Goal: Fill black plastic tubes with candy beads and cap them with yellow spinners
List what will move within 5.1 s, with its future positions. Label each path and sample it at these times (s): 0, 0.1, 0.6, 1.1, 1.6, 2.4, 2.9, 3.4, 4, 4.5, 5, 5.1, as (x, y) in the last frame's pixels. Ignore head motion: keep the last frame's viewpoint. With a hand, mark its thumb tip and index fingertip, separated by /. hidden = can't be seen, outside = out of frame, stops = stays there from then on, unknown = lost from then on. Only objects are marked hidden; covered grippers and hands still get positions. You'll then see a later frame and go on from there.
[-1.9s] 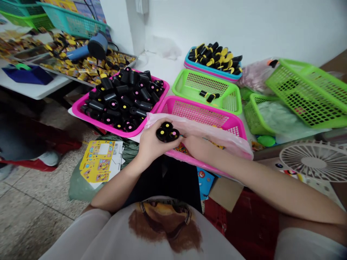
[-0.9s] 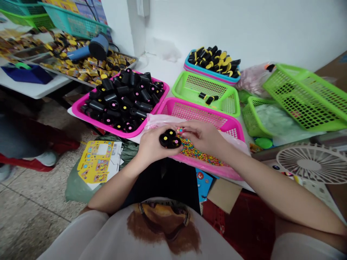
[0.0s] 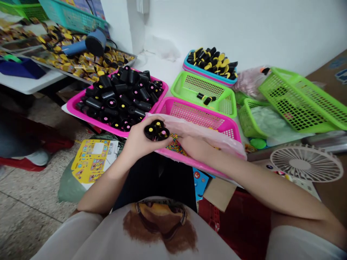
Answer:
black tube with pink center: (164, 134) (162, 133) (165, 132) (179, 135) (175, 133) (175, 136) (178, 144) (186, 150) (183, 147) (181, 145) (183, 148) (181, 146)
black tube with yellow center: (158, 125) (156, 124) (159, 123) (172, 127) (170, 127) (170, 127) (176, 133) (185, 139) (181, 136) (178, 137) (180, 139) (177, 137)
black tube with yellow center: (150, 131) (148, 131) (152, 130) (169, 132) (167, 131) (163, 135) (168, 140) (176, 147) (175, 143) (172, 143) (173, 146) (171, 143)
yellow spinner cap: hidden hidden hidden hidden hidden hidden hidden (206, 157) (191, 149) (185, 148) (185, 151) (183, 149)
small pink scoop: hidden hidden hidden (179, 123) (185, 128) (197, 135) hidden hidden hidden hidden hidden hidden
left hand: (170, 139)/(165, 123) (169, 138)/(162, 121) (172, 137)/(166, 120) (182, 141)/(178, 125) (181, 138)/(176, 127) (181, 140)/(176, 124) (186, 148)/(183, 131) (193, 157)/(192, 137) (188, 154)/(189, 135) (185, 154)/(186, 137) (188, 157)/(189, 138) (185, 155)/(186, 137)

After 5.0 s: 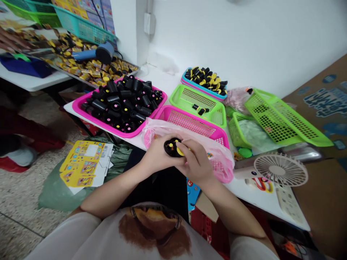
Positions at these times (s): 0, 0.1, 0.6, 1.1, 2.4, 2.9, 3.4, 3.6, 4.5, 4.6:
black tube with pink center: (178, 151) (177, 149) (174, 148) (178, 153) (206, 114) stops
black tube with yellow center: (176, 142) (174, 140) (172, 139) (175, 143) (171, 148) stops
black tube with yellow center: (170, 147) (168, 145) (165, 144) (167, 149) (163, 152) (164, 154) (165, 154) stops
yellow spinner cap: (181, 150) (179, 148) (177, 146) (180, 151) (203, 114) stops
left hand: (182, 158)/(184, 141) (179, 157)/(182, 140) (181, 154)/(180, 138) (187, 160)/(184, 145) (176, 153)/(178, 145) stops
right hand: (175, 157)/(177, 140) (175, 156)/(175, 139) (178, 155)/(178, 142) (192, 149)/(186, 149) (185, 142)/(181, 143) (192, 134)/(196, 137) unknown

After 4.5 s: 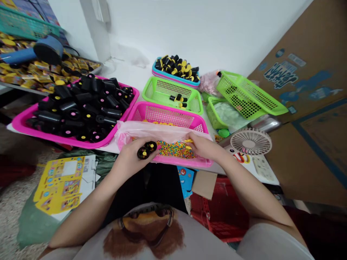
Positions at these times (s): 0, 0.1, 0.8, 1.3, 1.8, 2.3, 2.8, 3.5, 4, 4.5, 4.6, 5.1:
black tube with yellow center: (151, 147) (152, 147) (167, 156) (166, 160) (168, 162) (172, 168) (169, 162) (162, 157) (187, 103) stops
black tube with yellow center: (143, 153) (144, 153) (156, 162) (155, 165) (157, 165) (162, 169) (157, 164) (151, 163) (138, 157) (144, 150) (147, 150) (156, 153)
yellow spinner cap: (189, 142) (189, 144) (183, 158) (168, 161) (170, 163) (175, 171) (173, 166) (159, 158) (184, 104) stops
yellow spinner cap: hidden hidden hidden hidden hidden hidden hidden hidden (187, 152) (187, 152) (191, 150) (161, 165)
left hand: (157, 150)/(157, 142) (157, 151)/(158, 143) (176, 167)/(168, 147) (177, 175)/(165, 151) (179, 178)/(166, 149) (185, 191)/(171, 152) (181, 176)/(167, 149) (167, 173)/(158, 142) (156, 161)/(144, 160) (154, 155)/(147, 147) (157, 156)/(150, 148) (166, 164)/(159, 150)
right hand: (188, 144)/(183, 141) (189, 145)/(184, 144) (188, 161)/(188, 155) (176, 168)/(169, 162) (166, 170)/(165, 160) (171, 175)/(170, 166) (169, 176)/(174, 161) (156, 162)/(152, 157) (182, 103)/(183, 94) unknown

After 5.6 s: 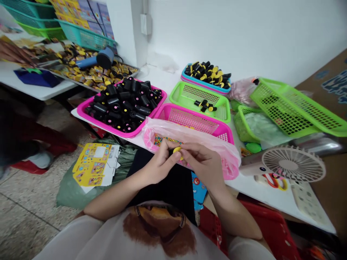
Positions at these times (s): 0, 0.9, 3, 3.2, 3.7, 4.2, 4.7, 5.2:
black tube with yellow center: (172, 151) (183, 167) (211, 112) stops
black tube with pink center: hidden hidden (143, 84) (140, 82) (192, 171) (185, 170) (134, 162) (139, 148)
black tube with pink center: hidden hidden (139, 86) (136, 85) (187, 175) (177, 180) (124, 170) (127, 156)
yellow spinner cap: (177, 150) (187, 169) (209, 110) stops
left hand: (178, 152)/(178, 152) (183, 168)/(186, 152) (155, 88)/(142, 84) (155, 86)/(143, 82) (196, 179)/(207, 168) (193, 195)/(197, 157) (143, 168)/(143, 151) (146, 157)/(144, 141)
right hand: (181, 151)/(178, 148) (190, 175)/(192, 167) (253, 198)/(256, 197) (238, 197)/(236, 195) (205, 161)/(185, 151) (186, 171)/(175, 161) (179, 150)/(174, 152) (181, 145)/(174, 146)

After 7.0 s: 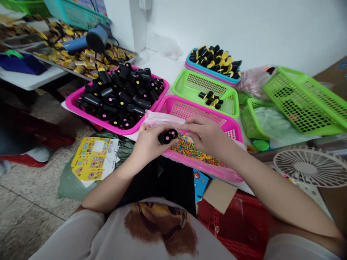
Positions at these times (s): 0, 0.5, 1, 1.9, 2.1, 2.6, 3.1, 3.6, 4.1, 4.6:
black tube with pink center: (172, 134) (172, 122) (170, 124) (174, 126) (174, 126) (174, 125) (174, 124) (175, 128) (184, 150) (183, 167)
black tube with pink center: (165, 138) (167, 131) (163, 128) (167, 126) (167, 127) (165, 128) (164, 126) (164, 130) (170, 149) (169, 167)
yellow spinner cap: hidden hidden hidden hidden hidden (208, 157) (208, 157) (216, 145) (186, 146) (188, 167)
small pink scoop: (183, 132) hidden hidden (168, 123) (171, 127) (180, 139) (190, 154) (190, 154) hidden hidden
left hand: (176, 140)/(174, 129) (183, 134)/(179, 117) (178, 130)/(175, 121) (183, 132)/(179, 127) (183, 131)/(179, 125) (181, 133)/(178, 123) (181, 130)/(178, 122) (183, 134)/(180, 128) (198, 166)/(190, 149) (198, 184)/(191, 164)

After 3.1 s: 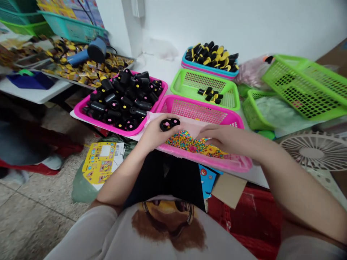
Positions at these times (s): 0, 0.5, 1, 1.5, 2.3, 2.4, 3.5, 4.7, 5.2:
black tube with pink center: (175, 122) (176, 126) (185, 145) (186, 161) (184, 155) (184, 154) (181, 151) (179, 152) (174, 135)
black tube with pink center: (165, 125) (166, 128) (173, 145) (173, 162) (172, 156) (171, 155) (167, 147) (170, 157) (151, 147)
yellow spinner cap: (211, 149) (217, 138) (187, 141) (191, 160) (187, 156) (188, 155) (183, 147) (180, 150) (173, 132)
left hand: (182, 127)/(179, 120) (184, 131)/(181, 125) (199, 156)/(192, 144) (201, 174)/(194, 158) (204, 176)/(192, 154) (202, 172)/(191, 155) (193, 160)/(188, 152) (189, 164)/(187, 138) (172, 151)/(170, 135)
right hand: (207, 141)/(193, 142) (214, 138)/(208, 139) (197, 147)/(183, 141) (197, 169)/(194, 162) (187, 165)/(181, 153) (184, 165)/(181, 150) (182, 157)/(183, 145) (182, 153)/(179, 140) (174, 128)/(171, 128)

